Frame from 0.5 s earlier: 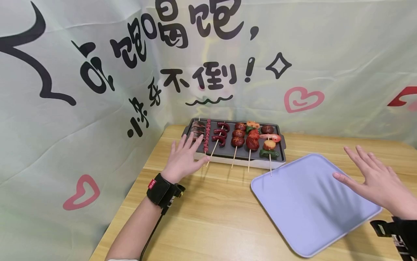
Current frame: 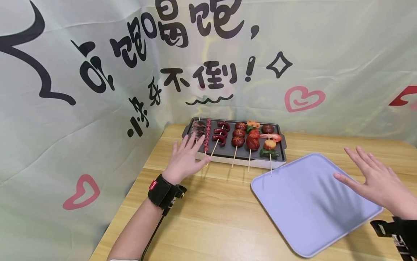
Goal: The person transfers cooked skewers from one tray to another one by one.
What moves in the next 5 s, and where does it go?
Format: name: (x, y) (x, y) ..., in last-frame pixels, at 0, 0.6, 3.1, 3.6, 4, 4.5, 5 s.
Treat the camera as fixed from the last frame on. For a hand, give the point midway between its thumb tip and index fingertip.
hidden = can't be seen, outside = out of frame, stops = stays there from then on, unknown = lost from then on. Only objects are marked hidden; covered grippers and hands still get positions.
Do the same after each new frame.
lavender plastic tray: (315, 201) (315, 201) (312, 202) (310, 207) (302, 210) (287, 213) (267, 211)
left hand: (211, 146) (244, 173) (265, 203) (258, 204) unknown

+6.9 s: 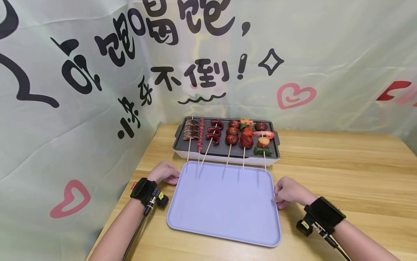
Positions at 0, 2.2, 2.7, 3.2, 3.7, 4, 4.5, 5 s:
grilled fish chunk skewer: (191, 130) (191, 130) (190, 132) (187, 138) (186, 150) (185, 159) (189, 174) (187, 177)
left hand: (182, 177) (195, 155) (193, 159) (189, 172) (187, 189) (185, 201) (186, 217) (184, 222)

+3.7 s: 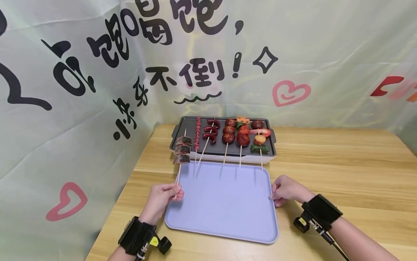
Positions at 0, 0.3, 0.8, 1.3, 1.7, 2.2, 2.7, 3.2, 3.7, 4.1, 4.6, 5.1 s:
grilled fish chunk skewer: (182, 150) (182, 159) (185, 173) (184, 177) (183, 182) stops
left hand: (184, 188) (183, 200) (184, 217) (182, 221) (181, 225) (181, 221) (179, 223) (178, 223) (178, 223) (184, 189) (191, 154) (200, 155)

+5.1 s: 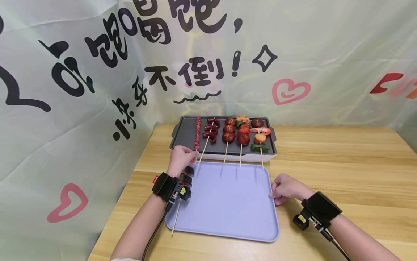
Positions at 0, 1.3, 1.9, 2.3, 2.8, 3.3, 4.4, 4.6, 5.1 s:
thin skewer of small red meat pieces: (197, 133) (199, 133) (197, 128) (195, 134) (190, 142) (188, 155) (195, 183) (194, 184) (192, 187)
left hand: (200, 154) (202, 154) (201, 154) (198, 162) (191, 178) (188, 196) (194, 224) stops

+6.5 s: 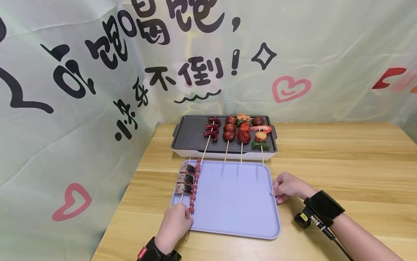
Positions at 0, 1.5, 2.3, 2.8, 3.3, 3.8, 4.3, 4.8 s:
dark red octopus tentacle skewer: (212, 128) (212, 128) (212, 128) (212, 128) (212, 129) (208, 123) (208, 127) (210, 139)
left hand: (191, 222) (205, 150) (209, 156) (210, 155) (210, 154) (211, 154) (211, 162) (211, 178)

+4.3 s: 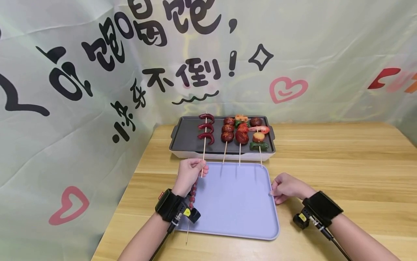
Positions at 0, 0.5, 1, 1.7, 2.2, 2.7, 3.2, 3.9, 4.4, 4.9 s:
dark red octopus tentacle skewer: (206, 128) (208, 140) (210, 153) (207, 168) (209, 177) stops
left hand: (209, 163) (209, 179) (212, 195) (209, 214) (211, 223) (209, 220) (211, 220) (209, 224) (209, 225) (210, 218)

